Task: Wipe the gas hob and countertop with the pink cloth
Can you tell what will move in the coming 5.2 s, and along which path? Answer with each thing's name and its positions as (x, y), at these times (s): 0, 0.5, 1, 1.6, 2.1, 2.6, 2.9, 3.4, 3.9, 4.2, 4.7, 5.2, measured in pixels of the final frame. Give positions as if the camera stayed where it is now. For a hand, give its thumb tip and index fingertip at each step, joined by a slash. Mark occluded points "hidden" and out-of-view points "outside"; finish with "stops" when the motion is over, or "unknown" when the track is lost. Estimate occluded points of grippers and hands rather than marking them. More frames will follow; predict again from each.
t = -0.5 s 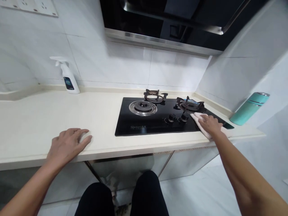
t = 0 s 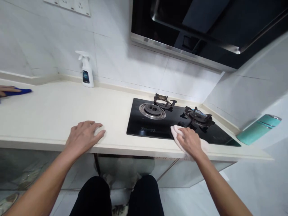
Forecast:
pink cloth: (184, 139) (167, 127) (145, 117) (150, 129) (159, 124) (173, 113) (180, 115) (179, 122) (168, 115) (163, 117) (184, 135) (197, 126)
right hand: (179, 135)/(178, 131) (160, 118)/(162, 118) (134, 113)/(136, 111) (142, 126)/(140, 121) (160, 127)/(159, 119) (174, 116)/(175, 112) (178, 118)/(182, 114) (184, 125)/(179, 118) (166, 117)/(170, 113) (158, 121)/(162, 117) (186, 141)/(187, 136) (195, 124)/(197, 123)

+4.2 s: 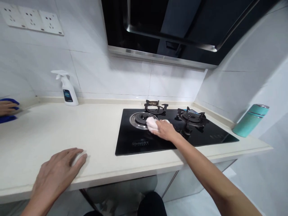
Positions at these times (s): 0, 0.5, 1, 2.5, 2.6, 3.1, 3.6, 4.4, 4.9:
pink cloth: (156, 125) (181, 142) (193, 128) (132, 139) (125, 135) (127, 110) (124, 113) (154, 123) (154, 130)
left hand: (83, 155)/(82, 153) (83, 156)/(80, 154) (83, 155)/(81, 154) (82, 159)/(84, 153) (82, 160)/(84, 154) (83, 164)/(86, 155) (83, 163)/(86, 155) (83, 160)/(85, 156) (83, 159)/(84, 156)
right hand: (151, 131)/(155, 125) (184, 148)/(184, 142) (190, 126)/(193, 124) (124, 137)/(130, 134) (118, 133)/(123, 130) (125, 110)/(130, 109) (122, 114)/(127, 112) (154, 122)/(156, 121) (153, 133)/(156, 129)

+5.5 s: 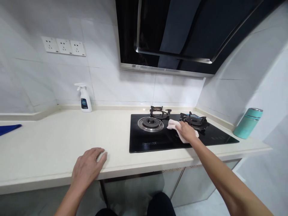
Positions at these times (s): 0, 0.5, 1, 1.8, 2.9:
pink cloth: (181, 130) (197, 131) (184, 131) (194, 148) (170, 145)
right hand: (177, 125)/(179, 123) (197, 123)/(197, 121) (182, 125)/(183, 129) (198, 154)/(195, 150) (169, 153)/(168, 146)

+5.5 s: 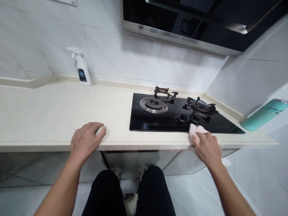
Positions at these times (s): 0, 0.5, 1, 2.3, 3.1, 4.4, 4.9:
pink cloth: (198, 134) (136, 138) (118, 130) (123, 128) (126, 112) (69, 143) (135, 143)
left hand: (104, 128)/(104, 127) (103, 130)/(106, 129) (100, 130)/(101, 126) (131, 121)/(126, 112) (129, 109)/(128, 104) (74, 140)/(68, 129) (142, 157)/(139, 141)
right hand: (189, 138)/(188, 135) (121, 141)/(125, 140) (117, 119)/(114, 117) (138, 139)/(137, 129) (140, 140)/(138, 132) (141, 141)/(139, 132) (149, 138)/(142, 133)

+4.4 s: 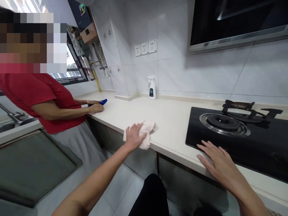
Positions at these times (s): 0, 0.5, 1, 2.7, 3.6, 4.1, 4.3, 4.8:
pink cloth: (141, 134) (191, 156) (141, 137) (181, 115) (145, 117) (177, 118) (178, 126) (151, 117)
left hand: (144, 133)/(142, 125) (197, 177)/(196, 157) (139, 139)/(139, 130) (190, 114)/(186, 110) (151, 116)/(149, 112) (185, 116)/(182, 112) (185, 127)/(184, 121) (157, 114)/(155, 110)
right hand: (199, 157)/(197, 147) (210, 159)/(200, 149) (203, 161)/(199, 148) (199, 160)/(196, 148) (203, 164)/(196, 152) unknown

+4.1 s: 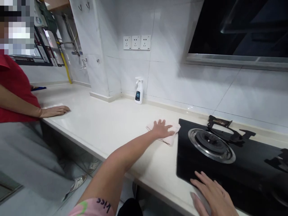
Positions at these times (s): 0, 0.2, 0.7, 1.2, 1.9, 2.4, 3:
pink cloth: (166, 133) (167, 144) (135, 128) (172, 126) (173, 170) (165, 182) (96, 139)
left hand: (175, 132)/(171, 125) (175, 148)/(174, 138) (143, 126)/(141, 120) (179, 123)/(175, 120) (186, 173)/(178, 155) (172, 189)/(169, 167) (97, 136)/(97, 133)

